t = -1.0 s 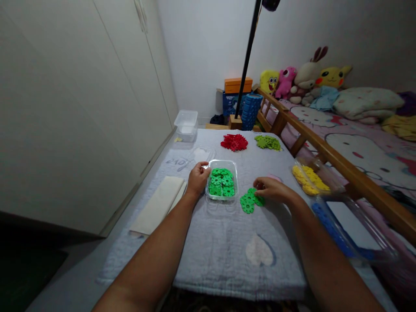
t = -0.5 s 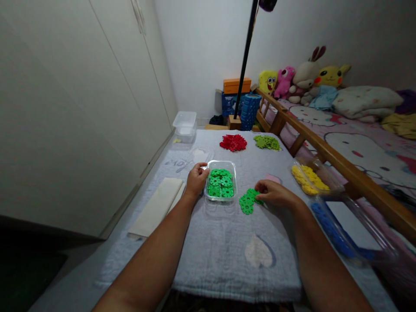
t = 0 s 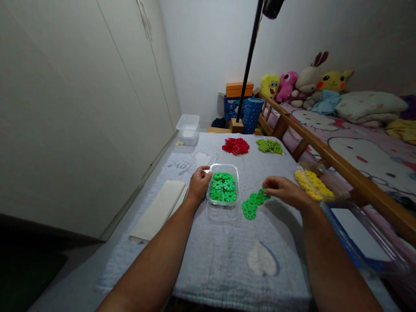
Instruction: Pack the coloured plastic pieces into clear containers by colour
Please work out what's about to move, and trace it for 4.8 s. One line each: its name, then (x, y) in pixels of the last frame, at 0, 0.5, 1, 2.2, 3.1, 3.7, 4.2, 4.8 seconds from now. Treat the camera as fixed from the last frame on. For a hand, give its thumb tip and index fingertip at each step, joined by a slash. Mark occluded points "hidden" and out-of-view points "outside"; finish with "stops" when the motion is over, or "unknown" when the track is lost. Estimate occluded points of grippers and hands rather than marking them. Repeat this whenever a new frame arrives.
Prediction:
green snowflake disc: hidden hidden (254, 200) (254, 200) (247, 179) hidden hidden hidden
green snowflake disc: hidden hidden hidden (249, 206) (249, 206) (249, 206) (252, 205) (248, 189)
right hand: (262, 192)/(262, 192) (233, 170)/(231, 168) (257, 199)/(256, 195) (239, 172)/(237, 167) (247, 175)/(249, 177) (249, 197)/(248, 193) (249, 205)/(254, 202) (247, 185)/(251, 186)

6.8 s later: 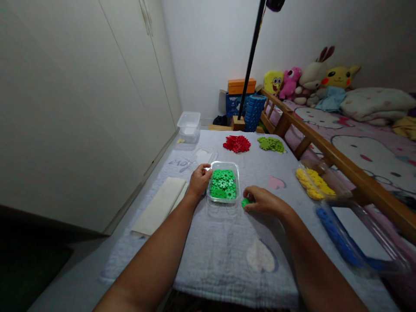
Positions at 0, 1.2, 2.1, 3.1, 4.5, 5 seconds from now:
clear container of green pieces: (223, 184) (231, 184) stops
clear lid with white label: (204, 158) (204, 158) (203, 161) (211, 145) (233, 179) (233, 177)
left hand: (213, 170)/(211, 168) (217, 169)/(218, 171) (207, 176)/(207, 176) (198, 158)/(195, 163) (222, 181)/(216, 187) (224, 180)/(216, 184)
right hand: (248, 206)/(246, 199) (249, 177)/(249, 180) (251, 177)/(250, 183) (258, 174)/(256, 178) (249, 186)/(246, 175) (247, 184)/(246, 173)

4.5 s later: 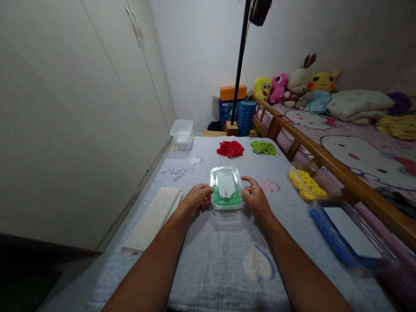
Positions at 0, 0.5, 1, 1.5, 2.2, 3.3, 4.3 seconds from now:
left hand: (216, 188)/(210, 195) (217, 187)/(210, 192) (217, 185)/(211, 190) (223, 193)/(213, 191) (222, 195)/(214, 189) (212, 166)/(210, 172) unknown
right hand: (242, 192)/(239, 181) (241, 190)/(240, 179) (237, 193)/(238, 181) (239, 191)/(241, 178) (239, 192)/(238, 182) (247, 184)/(245, 184) (256, 162)/(256, 159)

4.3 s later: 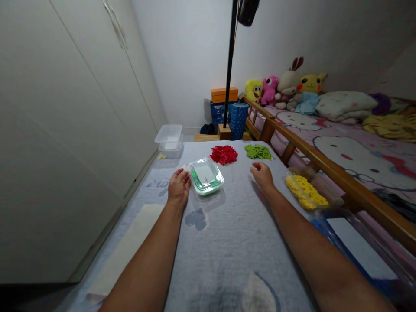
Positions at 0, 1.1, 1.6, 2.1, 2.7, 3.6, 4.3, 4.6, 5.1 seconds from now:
bunch of lime green gear pieces: (258, 152) (253, 150) (254, 160) (249, 173) (248, 172) (249, 174) (248, 176) stops
right hand: (251, 168)/(251, 165) (248, 155)/(256, 149) (249, 171)/(256, 164) unknown

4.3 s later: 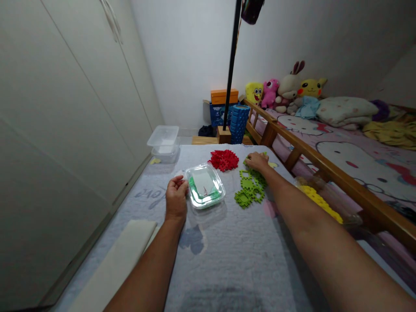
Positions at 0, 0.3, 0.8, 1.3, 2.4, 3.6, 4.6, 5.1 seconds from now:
clear container of green pieces: (205, 192) (205, 191) (205, 191) (204, 191) (203, 193) (193, 196) (193, 196) (213, 184)
clear lid with white label: (205, 185) (205, 184) (204, 184) (204, 184) (204, 185) (193, 187) (193, 187) (212, 175)
bunch of lime green gear pieces: (251, 185) (252, 185) (251, 187) hidden (250, 214) (229, 222) stops
left hand: (189, 181)/(182, 178) (189, 182)/(182, 178) (188, 182)/(182, 178) (188, 182)/(182, 178) (193, 186)/(182, 179) (180, 186)/(179, 188) (177, 185)/(178, 186) (198, 182)/(195, 177)
right hand: (247, 160)/(247, 159) (252, 158)/(254, 156) (255, 161)/(257, 164) unknown

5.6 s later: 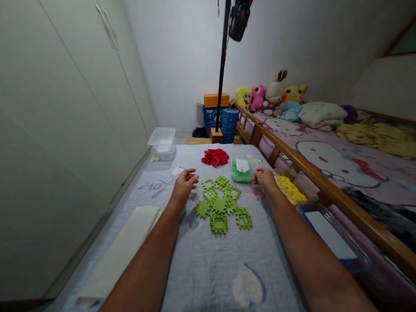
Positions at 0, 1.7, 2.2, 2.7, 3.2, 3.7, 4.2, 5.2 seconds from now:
clear container of green pieces: (243, 172) hidden (269, 165) (268, 164) (273, 165) stops
clear lid with white label: (243, 165) hidden (271, 158) (270, 157) (273, 159) stops
empty clear container: (162, 139) (162, 139) (162, 139) (162, 139) (162, 139) (162, 139) (162, 137) (184, 178)
left hand: (200, 176)/(196, 172) (193, 181)/(190, 177) (193, 181)/(190, 177) (193, 181)/(190, 177) (190, 180)/(188, 177) (171, 149)/(169, 153) (166, 138)/(165, 144) (183, 186)/(181, 195)

